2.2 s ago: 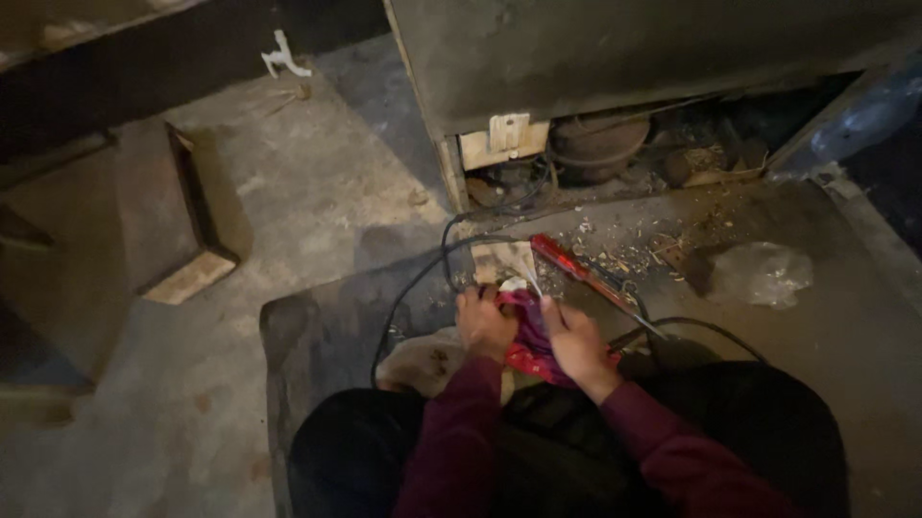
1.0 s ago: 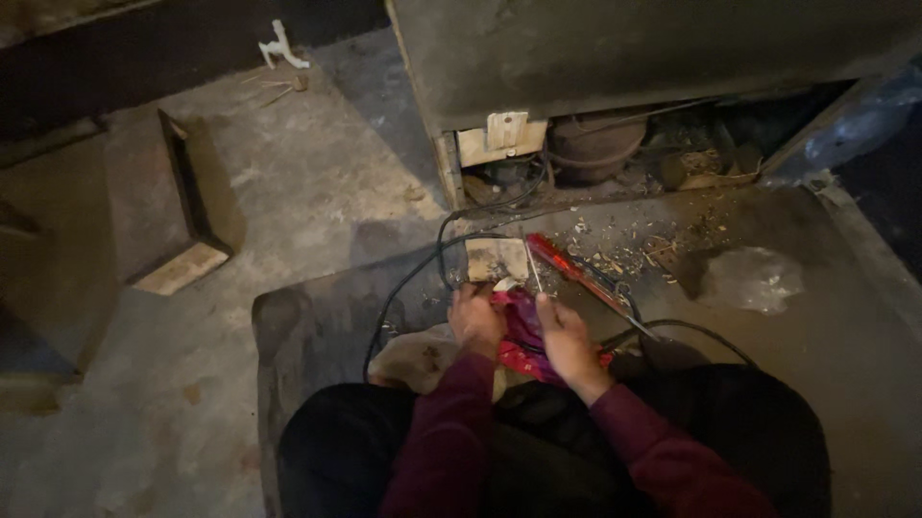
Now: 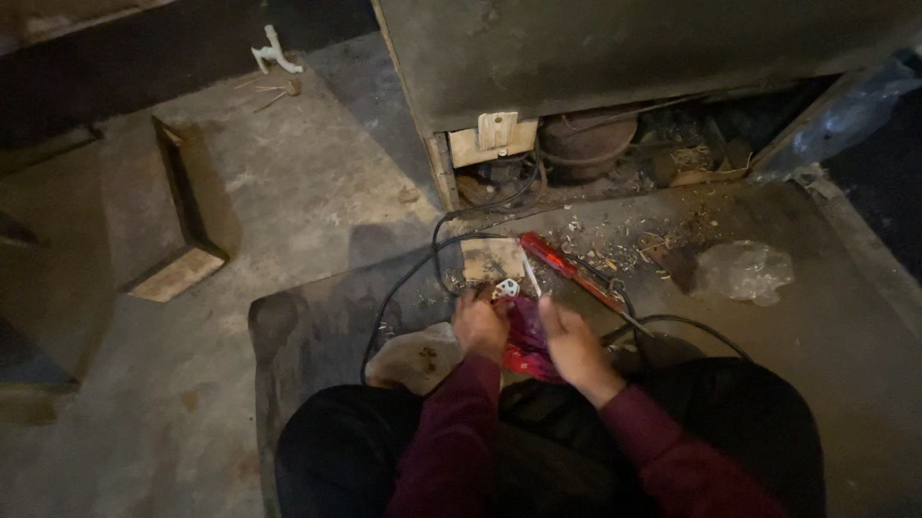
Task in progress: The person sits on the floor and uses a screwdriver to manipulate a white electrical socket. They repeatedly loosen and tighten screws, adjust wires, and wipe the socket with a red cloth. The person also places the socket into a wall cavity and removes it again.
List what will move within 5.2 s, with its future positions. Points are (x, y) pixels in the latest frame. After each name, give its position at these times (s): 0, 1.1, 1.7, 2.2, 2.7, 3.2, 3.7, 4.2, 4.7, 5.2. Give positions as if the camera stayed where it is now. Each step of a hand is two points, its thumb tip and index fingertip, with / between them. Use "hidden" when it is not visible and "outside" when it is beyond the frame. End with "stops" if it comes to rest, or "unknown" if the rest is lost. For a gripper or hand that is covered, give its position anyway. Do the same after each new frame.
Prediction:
thin metal file: (530, 275) (531, 318) (540, 318) (515, 281) (538, 320) (517, 284) (513, 297) (520, 284) (523, 307) (535, 312)
right hand: (546, 306)/(543, 329) (535, 327)/(544, 349) (553, 341)/(560, 341) (545, 326)/(547, 316) (542, 340)/(544, 330) (537, 313)/(539, 318) (532, 312)/(534, 325) (540, 307)/(545, 318) (534, 317)/(556, 337) (538, 318)/(556, 347)

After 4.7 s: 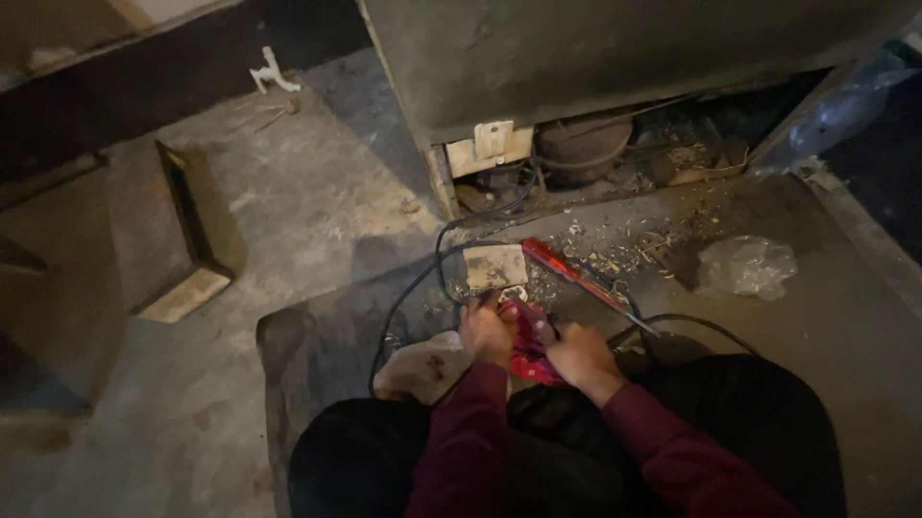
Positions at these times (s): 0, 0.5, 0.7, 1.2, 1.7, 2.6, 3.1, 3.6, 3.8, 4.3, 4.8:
thin metal file: (527, 312) (539, 317) (521, 282) (537, 317) (540, 269) (542, 306) (533, 318) (523, 281) (546, 317) (529, 281) (532, 321)
right hand: (538, 322)/(561, 342) (542, 323)/(561, 352) (542, 312)/(546, 317) (538, 324)/(558, 342) (549, 307)/(556, 301) (551, 333)/(563, 323) (543, 341)/(562, 348) (541, 316)/(550, 319) (548, 327)/(571, 350) (542, 313)/(553, 318) (532, 332)/(539, 335)

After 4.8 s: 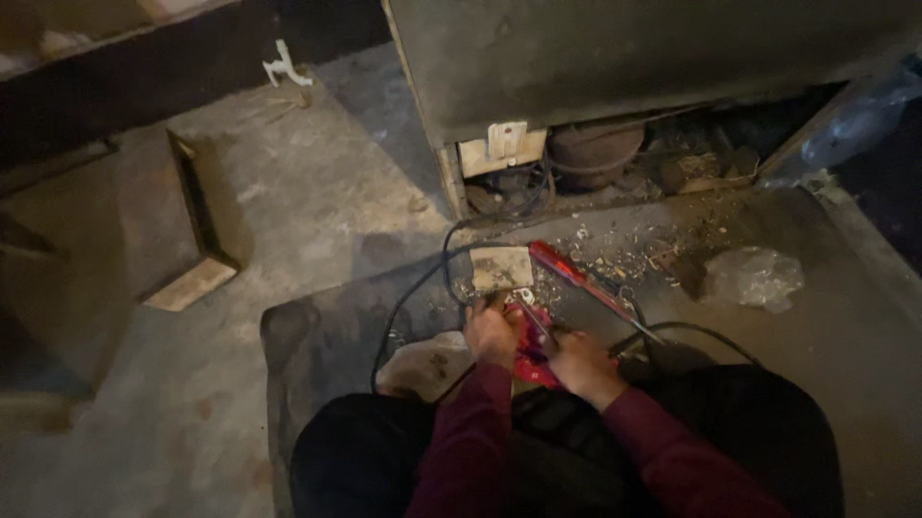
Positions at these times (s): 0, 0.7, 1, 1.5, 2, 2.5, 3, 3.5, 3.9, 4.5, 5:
white electrical socket: (521, 296) (519, 294) (521, 295) (518, 298) (521, 300) (519, 299) (519, 297) (506, 290) (506, 281) (536, 303) (519, 310)
red-handled screwdriver: (583, 281) (583, 281) (583, 281) (583, 281) (583, 281) (583, 281) (583, 281) (583, 281) (580, 277) (572, 295) (611, 247)
thin metal file: (536, 321) (537, 309) (531, 312) (546, 294) (533, 313) (513, 320) (512, 321) (561, 289) (559, 312) stops
red cloth: (533, 350) (529, 349) (529, 349) (546, 365) stops
left hand: (520, 314)/(504, 292) (516, 317)/(506, 293) (517, 315)/(505, 291) (530, 371)/(526, 366) (511, 336)/(490, 335) (505, 329)/(490, 333) (506, 332)/(494, 330) (512, 322)/(491, 323) (508, 318)/(499, 305) (517, 304)/(520, 308) (508, 315)/(499, 319)
right hand: (536, 332)/(542, 335) (539, 322)/(541, 324) (535, 329)/(540, 330) (548, 308)/(554, 315) (543, 335)/(553, 351) (531, 341)/(533, 347) (530, 340)/(537, 351) (562, 317)/(570, 309) (570, 323)/(588, 295) (601, 323)/(608, 319) (592, 269)/(581, 277)

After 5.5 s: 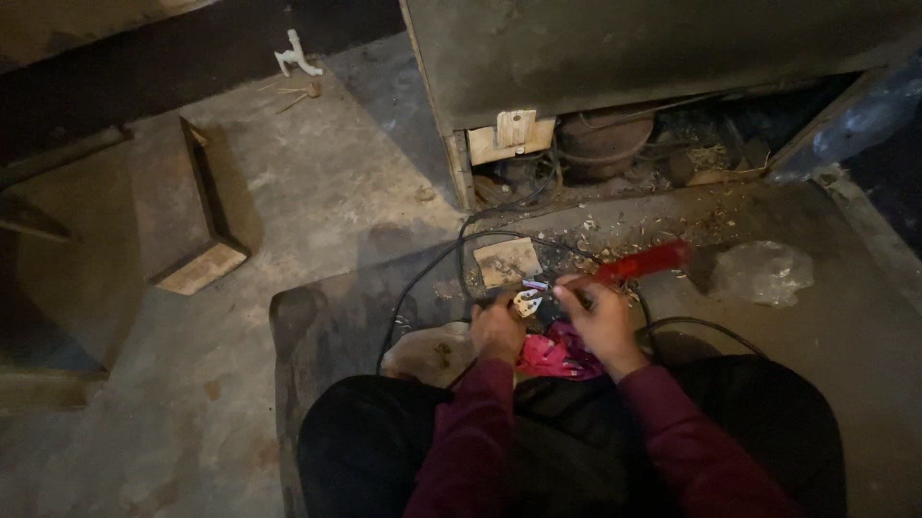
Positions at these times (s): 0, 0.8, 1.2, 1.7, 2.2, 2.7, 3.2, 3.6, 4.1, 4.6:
red-handled screwdriver: (608, 273) (593, 286) (593, 276) (594, 282) (594, 290) stops
right hand: (558, 289)/(560, 281) (550, 299)/(550, 289) (550, 292)/(577, 302) (552, 296)/(561, 295) (553, 304)/(553, 295) (549, 297)/(567, 299) (551, 306)/(550, 293) (548, 300)/(564, 293) stops

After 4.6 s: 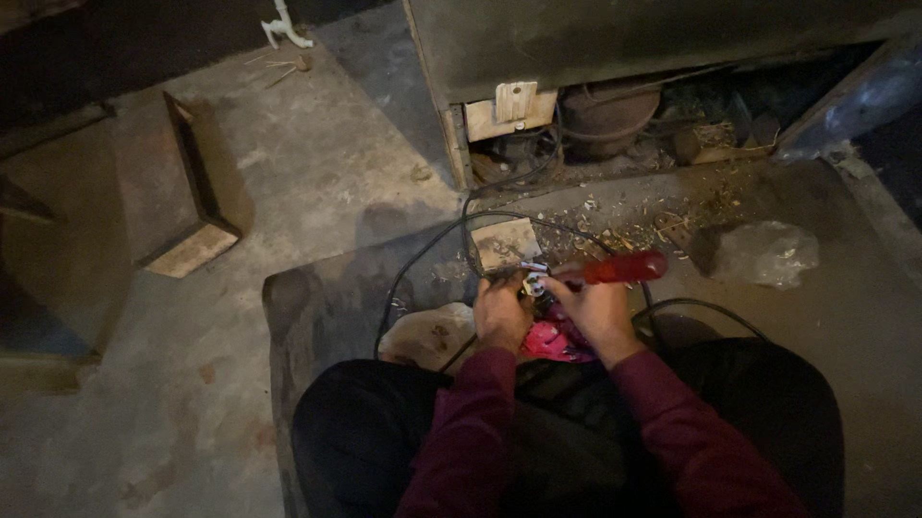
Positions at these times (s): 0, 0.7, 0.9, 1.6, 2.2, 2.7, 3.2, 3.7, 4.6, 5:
red-handled screwdriver: (595, 272) (600, 269) (592, 266) (595, 258) (593, 262) (587, 269) (634, 249) (613, 254) (600, 259) (600, 256)
right hand: (550, 286)/(557, 279) (546, 279)/(552, 263) (550, 281)/(553, 268) (552, 277)/(557, 263) (553, 278)/(560, 270) (545, 280)/(559, 272) (576, 259)/(583, 258) (567, 264)/(579, 257) (561, 272)/(566, 263) (560, 279)/(573, 288)

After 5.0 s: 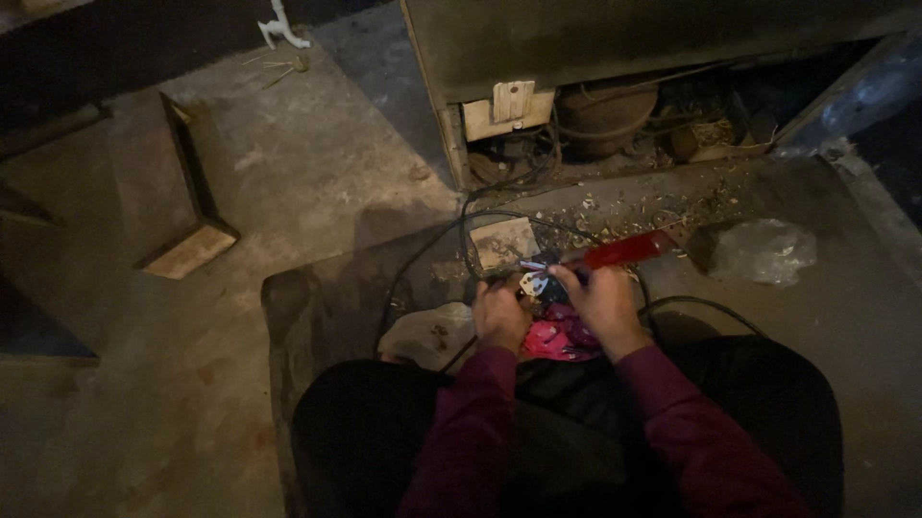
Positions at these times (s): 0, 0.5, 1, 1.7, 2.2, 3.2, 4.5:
right hand: (559, 279)/(572, 287) (556, 271)/(560, 260) (561, 272)/(561, 265) (557, 273)/(555, 262) (554, 273)/(559, 266) (566, 271)/(586, 279) (553, 278)/(565, 270)

